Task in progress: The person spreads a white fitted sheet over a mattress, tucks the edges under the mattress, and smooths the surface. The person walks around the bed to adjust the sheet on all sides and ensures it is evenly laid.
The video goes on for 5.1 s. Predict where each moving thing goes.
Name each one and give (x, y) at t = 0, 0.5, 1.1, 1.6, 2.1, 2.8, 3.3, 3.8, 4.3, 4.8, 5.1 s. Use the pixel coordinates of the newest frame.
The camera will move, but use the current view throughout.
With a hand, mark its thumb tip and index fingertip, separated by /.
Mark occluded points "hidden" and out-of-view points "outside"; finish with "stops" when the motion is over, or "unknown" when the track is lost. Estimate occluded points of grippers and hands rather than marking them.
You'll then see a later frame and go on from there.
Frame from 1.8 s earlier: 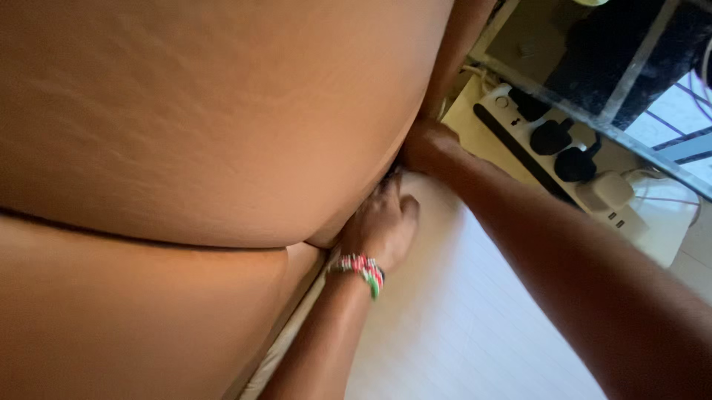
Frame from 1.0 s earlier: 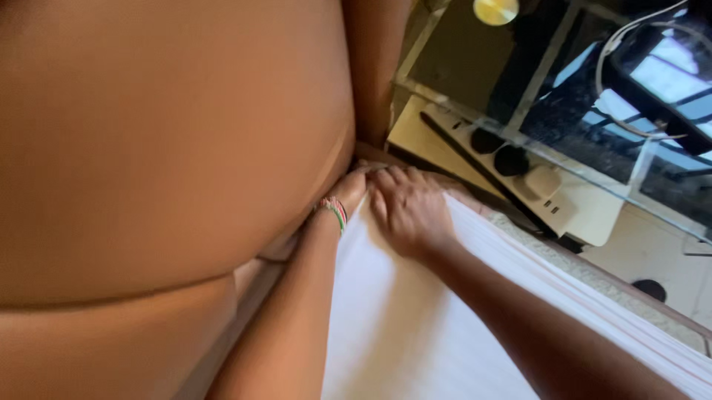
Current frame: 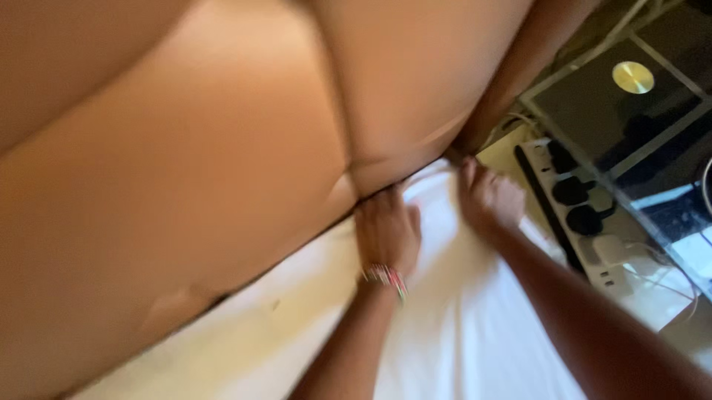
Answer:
white striped fitted sheet: (423, 311) (318, 331) outside outside outside outside outside outside outside outside outside
left hand: (424, 200)/(401, 186) outside/(301, 373) (253, 326)/(257, 320) outside outside outside outside outside outside outside outside
right hand: (476, 159)/(498, 169) (293, 338)/(262, 316) (277, 361)/(263, 308) (211, 382)/(191, 322) outside outside outside unknown

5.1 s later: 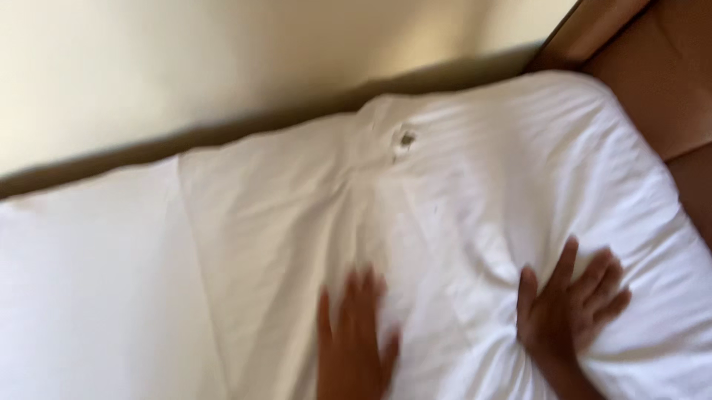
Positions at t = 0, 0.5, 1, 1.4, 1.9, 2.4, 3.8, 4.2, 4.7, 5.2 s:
white striped fitted sheet: (378, 250) (320, 366) outside outside outside outside outside outside (387, 236) (387, 236)
left hand: (395, 334)/(376, 286) outside/(383, 390) outside outside outside outside outside outside outside outside
right hand: (525, 271)/(573, 241) (522, 249)/(572, 218) outside outside outside outside outside outside outside outside

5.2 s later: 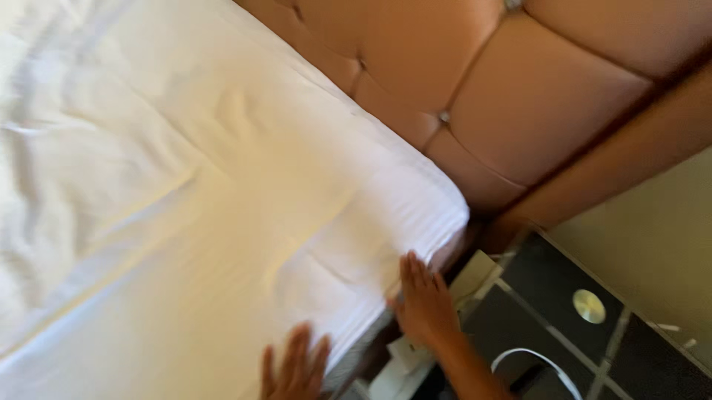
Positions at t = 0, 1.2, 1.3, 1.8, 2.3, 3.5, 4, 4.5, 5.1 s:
white striped fitted sheet: (189, 200) (191, 231) (192, 234) (200, 239) (213, 236) (199, 269) (131, 312) (98, 342) (93, 370)
left hand: (319, 359)/(321, 332) (399, 321)/(394, 317) (398, 322)/(393, 318) (409, 299)/(402, 285) (419, 284)/(419, 270) (169, 329)/(148, 299) (1, 399)/outside outside outside
right hand: (388, 296)/(403, 256) (463, 188)/(465, 199) (456, 188)/(456, 199) (464, 175)/(463, 182) (458, 165)/(460, 172) (401, 225)/(429, 213) (339, 268)/(368, 247) (186, 379)/(192, 337) (327, 336)/(337, 335)

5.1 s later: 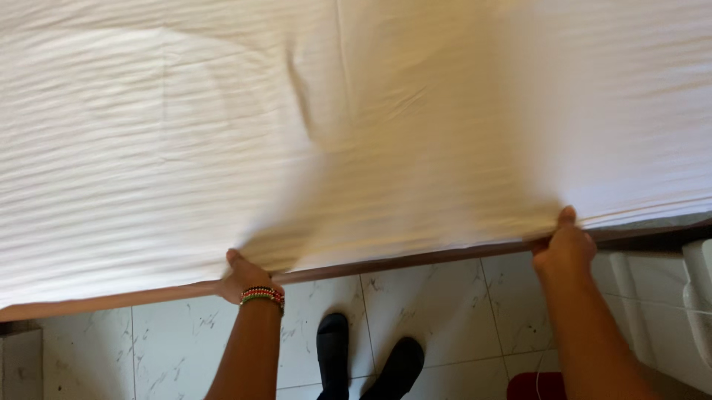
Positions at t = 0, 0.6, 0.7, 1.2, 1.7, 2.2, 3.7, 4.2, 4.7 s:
white striped fitted sheet: (350, 128) (353, 137) (352, 137) (378, 165) (307, 161) (115, 103) outside stops
left hand: (225, 250)/(232, 273) (280, 261)/(286, 263) (283, 256)/(291, 261) (369, 237)/(369, 236) (328, 244)/(332, 239) (47, 219)/(94, 213) outside unknown
right hand: (574, 209)/(567, 213) (596, 223)/(576, 223) (598, 225)/(578, 220) (592, 225)/(569, 220) (474, 230)/(455, 226) (287, 206)/(286, 203) outside unknown

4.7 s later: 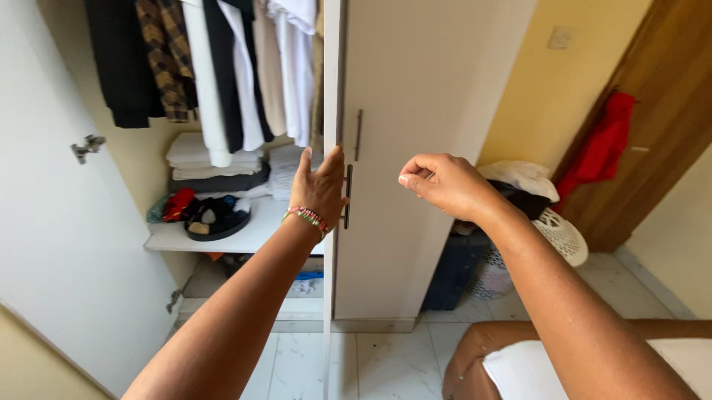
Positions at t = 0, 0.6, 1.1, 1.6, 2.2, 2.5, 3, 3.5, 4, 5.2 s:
white wardrobe door: (333, 178) (344, 174) (242, 137) (252, 167) hidden hidden hidden hidden hidden hidden
left hand: (346, 200)/(338, 158) (323, 194)/(313, 145) (346, 209)/(345, 185) (409, 210)/(415, 201) (455, 204)/(460, 202) (538, 212)/(535, 220) (604, 182)/(602, 188) (650, 190)/(651, 199) outside outside
right hand: (403, 181)/(408, 181) (416, 155)/(417, 153) (463, 196)/(467, 192) (543, 252)/(531, 255) (647, 269)/(630, 269) (686, 295)/(667, 296) outside outside outside outside

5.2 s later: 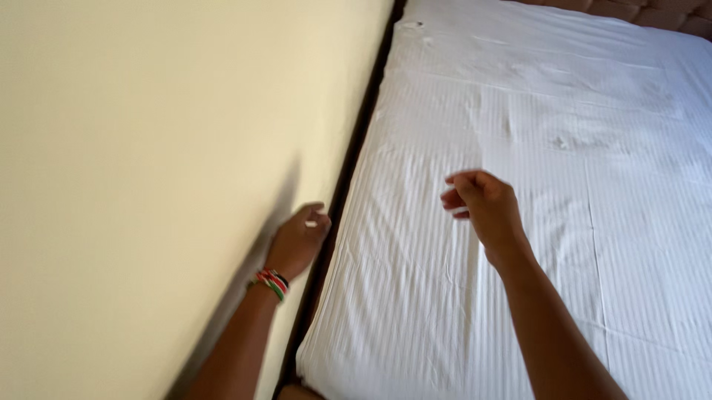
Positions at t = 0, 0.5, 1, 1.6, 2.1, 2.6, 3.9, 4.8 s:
white striped fitted sheet: (523, 200) (495, 185) (473, 192) (460, 206) (438, 225) (441, 218) (503, 187) (469, 207)
left hand: (326, 222)/(323, 211) (334, 268)/(331, 258) (344, 247)/(336, 235) (334, 273)/(329, 266) (318, 350)/(312, 360) (319, 347)/(321, 356) (404, 170)/(377, 158) (356, 196)/(357, 204)
right hand: (462, 180)/(450, 185) (444, 250)/(437, 255) (415, 242)/(412, 249) (408, 246)/(411, 252) (346, 266)/(346, 264) (331, 271)/(340, 269) (423, 168)/(447, 150) (442, 157)/(460, 143)

